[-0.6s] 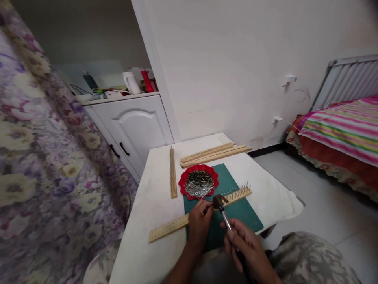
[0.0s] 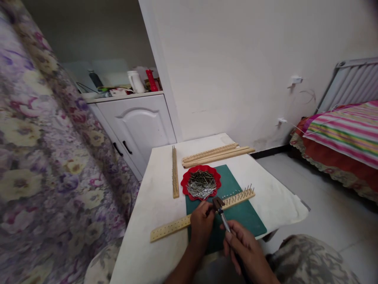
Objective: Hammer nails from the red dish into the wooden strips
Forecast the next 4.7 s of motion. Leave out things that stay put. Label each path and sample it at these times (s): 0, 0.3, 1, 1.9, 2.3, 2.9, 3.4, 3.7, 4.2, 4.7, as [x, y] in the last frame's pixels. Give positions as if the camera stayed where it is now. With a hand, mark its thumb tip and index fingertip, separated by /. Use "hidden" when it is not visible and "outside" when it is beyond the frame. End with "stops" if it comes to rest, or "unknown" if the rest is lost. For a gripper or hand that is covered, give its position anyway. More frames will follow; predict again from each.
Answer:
claw hammer with black grip: [227, 227] [234, 225] [235, 224] [236, 224] [242, 222] [242, 225] [239, 226] [239, 226] [229, 223] [219, 221]
steel nail: hidden hidden hidden hidden hidden [229, 234] [207, 203] stops
left hand: [213, 209]/[216, 213] [214, 210]/[217, 212] [201, 193]/[200, 195] [199, 192]/[200, 194] [228, 240]/[230, 247] [230, 236]/[231, 238] [207, 205]/[209, 207] [208, 205]/[210, 207] stops
right hand: [226, 229]/[223, 232] [232, 229]/[229, 231] [235, 228]/[230, 230] [232, 230]/[231, 228] [235, 225]/[235, 222] [235, 229]/[234, 225] [234, 227]/[233, 226] [234, 228]/[233, 225] [229, 225]/[225, 228] [217, 221]/[215, 224]

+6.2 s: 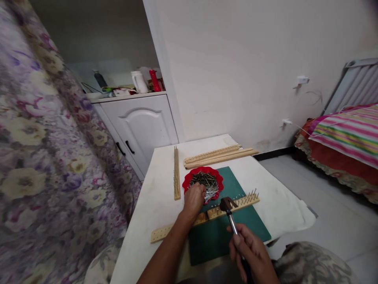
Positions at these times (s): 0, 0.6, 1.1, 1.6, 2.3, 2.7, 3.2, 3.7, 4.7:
claw hammer with black grip: [234, 228] [240, 229] [242, 228] [244, 230] [237, 231] [227, 233] [225, 235] [238, 229] [236, 227]
steel nail: hidden [208, 207] [230, 240] [209, 213] [213, 211] [213, 211] [213, 211] hidden hidden
left hand: [204, 192]/[205, 194] [206, 213]/[208, 216] [231, 245]/[228, 242] [209, 217]/[210, 220] [212, 214]/[215, 217] [212, 215]/[215, 219] [211, 216]/[215, 220] [205, 192]/[208, 193] [212, 188]/[213, 191]
right hand: [234, 233]/[229, 233] [233, 232]/[232, 228] [237, 232]/[235, 226] [238, 232]/[236, 227] [235, 233]/[231, 233] [227, 236]/[223, 238] [226, 238]/[222, 240] [238, 232]/[233, 232] [237, 231]/[232, 232]

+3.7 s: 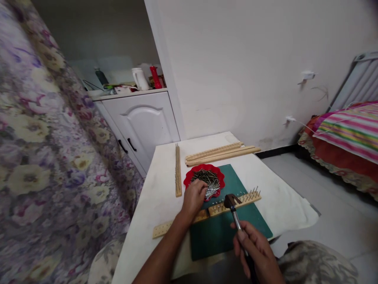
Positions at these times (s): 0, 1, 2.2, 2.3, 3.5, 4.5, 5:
claw hammer with black grip: [238, 226] [237, 224] [239, 229] [238, 228] [239, 228] [236, 229] [219, 225]
steel nail: hidden hidden [225, 235] [223, 229] [207, 205] stops
left hand: [206, 189]/[209, 190] [213, 185]/[213, 188] [226, 237]/[225, 239] [219, 228]/[219, 230] [206, 209]/[210, 212] stops
right hand: [239, 229]/[233, 229] [238, 228]/[232, 229] [233, 231]/[233, 228] [233, 230]/[233, 227] [234, 232]/[233, 229] [231, 232]/[230, 230] [218, 225]/[214, 227]

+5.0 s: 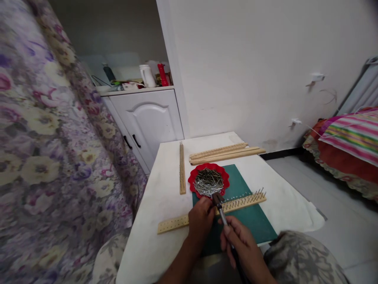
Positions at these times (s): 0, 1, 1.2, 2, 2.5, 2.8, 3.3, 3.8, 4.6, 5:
claw hammer with black grip: [225, 223] [225, 224] [233, 221] [248, 220] [247, 220] [247, 220] [250, 224] [248, 229] [245, 231] [244, 231]
steel nail: hidden hidden hidden hidden hidden hidden hidden [235, 241] [213, 209] [214, 209]
left hand: [212, 207]/[214, 210] [212, 208]/[215, 209] [213, 209]/[215, 211] [214, 186]/[216, 187] [218, 186]/[216, 188] [216, 186]/[216, 188] [218, 211]/[219, 217] [236, 246]/[231, 243] [213, 211]/[214, 215] [214, 211]/[216, 214]
right hand: [224, 223]/[219, 225] [225, 224]/[220, 226] [233, 223]/[228, 224] [249, 223]/[242, 223] [249, 224]/[241, 224] [250, 224]/[241, 225] [243, 227]/[242, 223] [243, 233]/[240, 227] [239, 234]/[238, 230] [238, 234]/[236, 231]

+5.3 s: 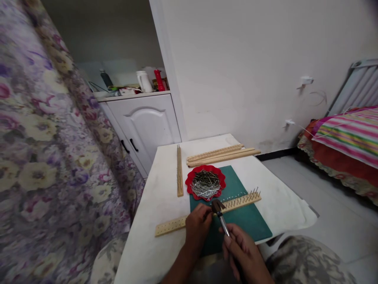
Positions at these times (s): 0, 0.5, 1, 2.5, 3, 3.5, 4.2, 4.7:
claw hammer with black grip: [226, 230] [223, 229] [231, 226] hidden hidden hidden [242, 228] [242, 228]
steel nail: hidden hidden hidden hidden hidden [212, 178] [217, 199] [217, 198]
left hand: [211, 213]/[214, 216] [209, 215]/[212, 219] [207, 218]/[209, 213] [211, 185]/[213, 187] [213, 182]/[213, 183] [208, 181]/[211, 181] [217, 200]/[218, 202] [217, 201]/[220, 202]

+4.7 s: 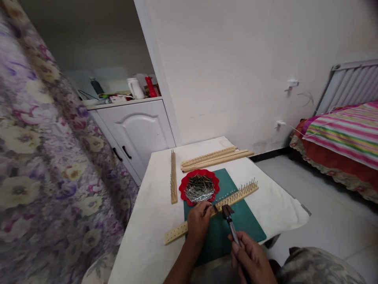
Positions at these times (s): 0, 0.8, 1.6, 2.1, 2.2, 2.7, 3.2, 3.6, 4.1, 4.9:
claw hammer with black grip: [234, 234] [236, 235] [228, 229] [220, 228] [220, 230] [228, 235] [230, 235] [231, 235] [239, 229] [238, 233]
left hand: [211, 207]/[214, 208] [211, 212]/[213, 214] [212, 213]/[215, 215] [210, 214]/[213, 218] [209, 214]/[213, 217] [202, 204]/[206, 205] [205, 195]/[205, 198] [203, 194]/[204, 197] [215, 225]/[219, 229] [223, 239]/[223, 240]
right hand: [232, 240]/[229, 242] [234, 241]/[232, 242] [227, 232]/[223, 234] [218, 231]/[215, 232] [219, 231]/[216, 234] [229, 243]/[224, 244] [230, 243]/[225, 246] [231, 242]/[225, 244] [231, 236]/[232, 230] [232, 235]/[233, 233]

